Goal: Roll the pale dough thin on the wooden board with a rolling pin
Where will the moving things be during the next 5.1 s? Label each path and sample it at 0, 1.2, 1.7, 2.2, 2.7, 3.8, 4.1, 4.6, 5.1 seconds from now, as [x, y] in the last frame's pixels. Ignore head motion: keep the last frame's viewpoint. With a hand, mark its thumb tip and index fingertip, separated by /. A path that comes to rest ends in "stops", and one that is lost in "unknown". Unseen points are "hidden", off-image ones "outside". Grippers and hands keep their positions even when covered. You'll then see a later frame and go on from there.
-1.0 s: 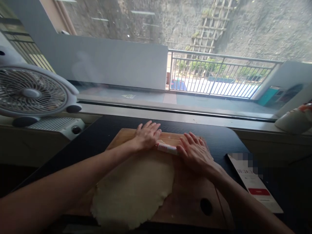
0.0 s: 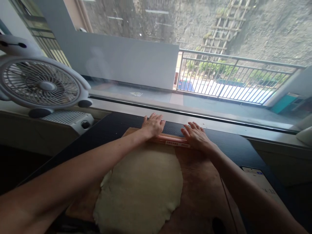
wooden rolling pin with label: [174, 141] [180, 146] [181, 142] [203, 156] [205, 157] [173, 171] [174, 151] [171, 151] [175, 156]
pale dough sheet: [140, 187] [140, 191] [141, 186] [142, 180] [148, 171] [142, 191] [142, 188] stops
left hand: [164, 122]/[163, 117] [166, 134]/[167, 128] [163, 120]/[161, 121] [159, 151]/[153, 144] [160, 146]/[157, 142] [161, 150]/[165, 140] [164, 133]/[165, 127] [160, 138]/[162, 129] [155, 147]/[159, 136]
right hand: [182, 131]/[183, 128] [176, 143]/[176, 134] [183, 134]/[184, 132] [214, 169]/[213, 166] [216, 172]/[216, 169] [187, 188]/[186, 166] [186, 148]/[187, 142] [180, 149]/[181, 140] [173, 163]/[175, 147]

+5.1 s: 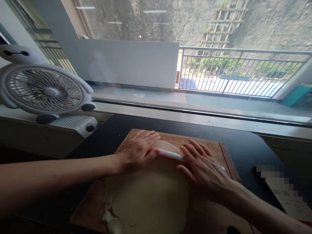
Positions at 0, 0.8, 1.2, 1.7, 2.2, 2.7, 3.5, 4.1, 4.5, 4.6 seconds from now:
wooden rolling pin with label: [180, 158] [178, 143] [174, 147] [169, 160] [176, 158] [174, 161] [182, 177] [188, 176] [170, 176] [183, 177]
pale dough sheet: [148, 192] [147, 186] [147, 190] [145, 195] [151, 195] [148, 191] [142, 187] [145, 189] [143, 191] [142, 190]
left hand: [159, 148]/[163, 137] [164, 121]/[165, 117] [152, 137]/[155, 129] [143, 154]/[151, 146] [160, 145]/[159, 139] [167, 163]/[164, 151] [174, 220]/[182, 191] [196, 226]/[192, 194] [177, 221]/[176, 188] [194, 231]/[195, 196]
right hand: [179, 165]/[180, 148] [181, 134]/[181, 132] [168, 147]/[171, 134] [167, 183]/[168, 156] [185, 170]/[185, 150] [188, 153]/[191, 140] [178, 158]/[176, 143] [184, 154]/[179, 141] [147, 152]/[151, 139] [168, 155]/[167, 143]

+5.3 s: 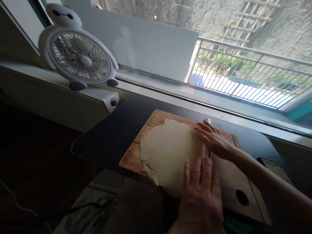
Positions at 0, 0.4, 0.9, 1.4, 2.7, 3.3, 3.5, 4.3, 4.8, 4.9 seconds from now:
wooden rolling pin with label: [206, 155] [190, 145] [209, 151] [214, 151] [229, 146] [204, 143] [202, 148] [213, 148] stops
pale dough sheet: [171, 155] [171, 155] [171, 155] [172, 155] [173, 157] [172, 146] [176, 150] [183, 151] stops
left hand: [216, 188]/[217, 170] [195, 175]/[195, 153] [218, 187]/[220, 168] [222, 191]/[211, 165] [195, 133]/[192, 130] [180, 115]/[174, 115] [199, 123]/[195, 123] [202, 127]/[200, 120] [199, 132]/[198, 126] [200, 128]/[198, 123]
right hand: [199, 134]/[194, 127] [171, 123]/[171, 115] [199, 132]/[195, 124] [203, 128]/[201, 120] [225, 147]/[221, 135] [203, 147]/[195, 138] [209, 159]/[205, 150] [232, 158]/[225, 153] [231, 167]/[224, 153] [231, 162]/[226, 149]

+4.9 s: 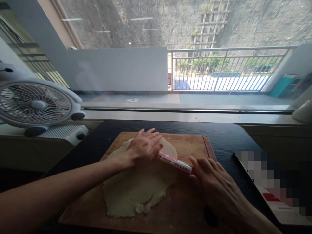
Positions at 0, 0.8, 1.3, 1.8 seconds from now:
wooden rolling pin with label: [176, 164] [183, 150] [183, 158] [183, 159]
left hand: [161, 144]/[163, 137] [172, 121]/[169, 118] [168, 138]/[168, 128] [166, 139]/[167, 133]
right hand: [195, 175]/[189, 161] [202, 154]/[201, 154] [202, 173]/[197, 156] [208, 176]/[196, 161]

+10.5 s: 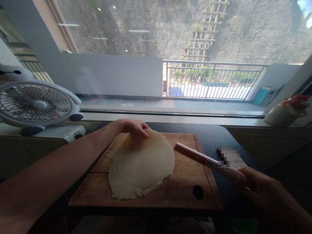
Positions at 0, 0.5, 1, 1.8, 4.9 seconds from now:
wooden rolling pin with label: [212, 164] [185, 147] [162, 136] [129, 143] [126, 163]
pale dough sheet: [140, 164] [136, 163] [135, 166] [134, 166] [130, 165]
left hand: [149, 138]/[151, 138] [115, 149]/[115, 148] [158, 135]/[157, 132] [122, 147]/[124, 140] [106, 178]/[113, 160]
right hand: [237, 181]/[244, 184] [202, 155]/[212, 160] [174, 139]/[175, 138] [147, 134]/[152, 136] [158, 149]/[156, 143]

